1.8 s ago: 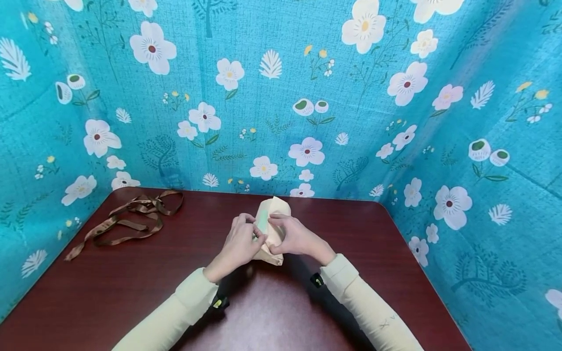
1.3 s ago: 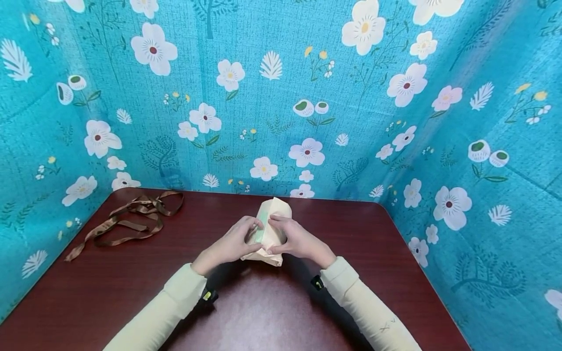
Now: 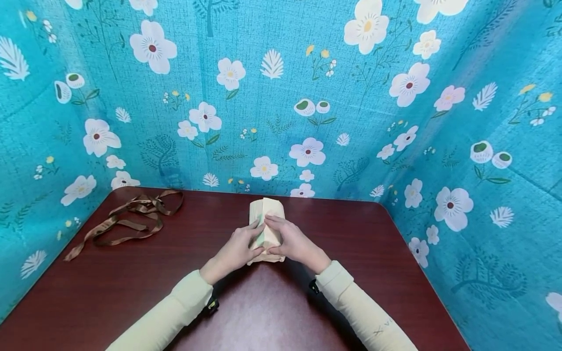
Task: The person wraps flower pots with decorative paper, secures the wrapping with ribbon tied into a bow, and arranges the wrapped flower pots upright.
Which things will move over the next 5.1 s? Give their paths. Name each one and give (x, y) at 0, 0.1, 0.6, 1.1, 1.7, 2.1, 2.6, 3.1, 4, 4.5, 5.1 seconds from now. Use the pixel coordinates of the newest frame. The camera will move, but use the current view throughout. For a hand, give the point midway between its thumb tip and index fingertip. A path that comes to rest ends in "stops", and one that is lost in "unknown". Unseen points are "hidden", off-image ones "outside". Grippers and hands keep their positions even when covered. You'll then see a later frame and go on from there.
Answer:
brown satin ribbon: (128, 217) (128, 217) (128, 217) (128, 217) (128, 217) (128, 217) (138, 216) (147, 215) (167, 214) (163, 214) (169, 212)
left hand: (270, 236) (270, 237) (265, 244) (271, 240) (270, 244) (237, 228) (128, 226) unknown

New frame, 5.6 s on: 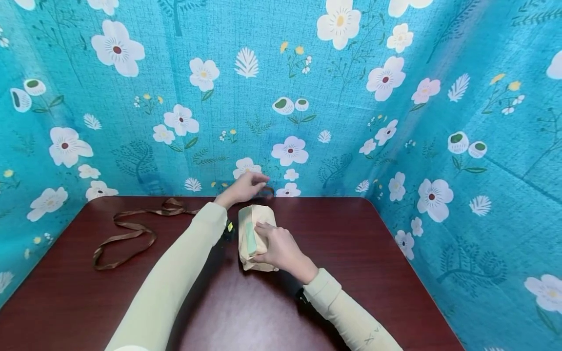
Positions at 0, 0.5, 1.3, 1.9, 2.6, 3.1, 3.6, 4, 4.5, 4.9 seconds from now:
brown satin ribbon: (167, 210) (170, 209) (170, 209) (174, 210) (189, 212) (207, 213) (207, 211) (201, 213) stops
left hand: (269, 180) (255, 212) (266, 245) (267, 246) (267, 245) (266, 245) (266, 245) (266, 246) (265, 247) (261, 253)
right hand: (257, 244) (257, 243) (267, 237) (275, 209) (293, 213) (334, 201) (347, 199) (301, 219) (269, 241) (266, 240)

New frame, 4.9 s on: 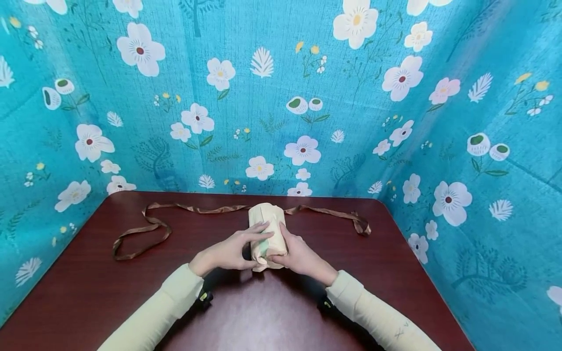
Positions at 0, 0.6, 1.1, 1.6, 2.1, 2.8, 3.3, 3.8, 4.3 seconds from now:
flower pot wrapped in beige paper: (268, 236) (268, 235) (270, 213) (266, 199) (265, 205) (264, 221) (264, 229) (265, 221) (263, 223)
left hand: (273, 250) (275, 246) (275, 225) (269, 208) (270, 212) (267, 230) (265, 238) (266, 232) (265, 231)
right hand: (278, 238) (277, 241) (279, 220) (275, 204) (273, 208) (272, 225) (270, 233) (271, 226) (266, 225)

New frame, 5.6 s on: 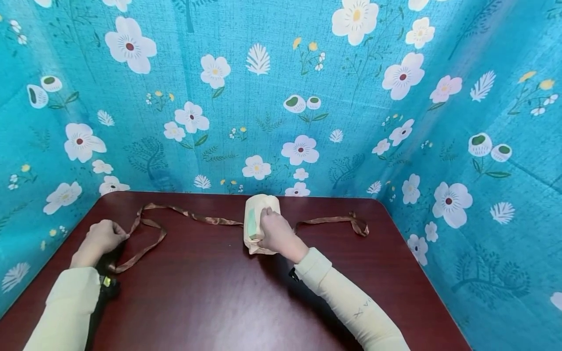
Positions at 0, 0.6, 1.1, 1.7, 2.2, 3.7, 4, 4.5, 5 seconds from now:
brown satin ribbon: (212, 221) (211, 219) (222, 221) (264, 198) (277, 210) (259, 207) (261, 207) (280, 204) (284, 203)
left hand: (129, 237) (180, 179) (242, 175) (301, 180) (317, 187) (267, 235) stops
right hand: (264, 228) (260, 226) (261, 227) (260, 232) (259, 228) (274, 208) (283, 208) (319, 200) (343, 200)

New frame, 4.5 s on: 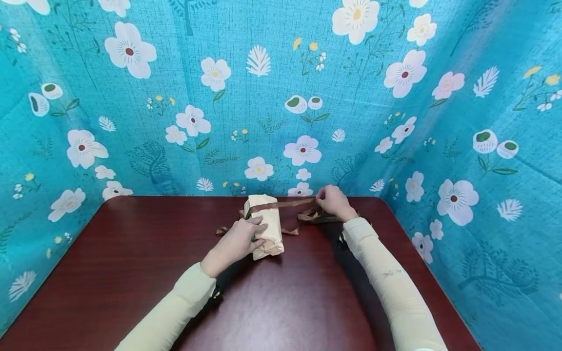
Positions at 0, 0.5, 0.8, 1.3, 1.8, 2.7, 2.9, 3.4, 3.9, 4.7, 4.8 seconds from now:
brown satin ribbon: (283, 205) (287, 204) (288, 207) (290, 215) (290, 218) (283, 211) (280, 211) (262, 201) (234, 191) (258, 210) (258, 210)
right hand: (322, 200) (346, 200) (361, 201) (350, 188) (334, 229) (300, 183) (277, 178) (231, 157) (172, 158) (254, 187) (264, 194)

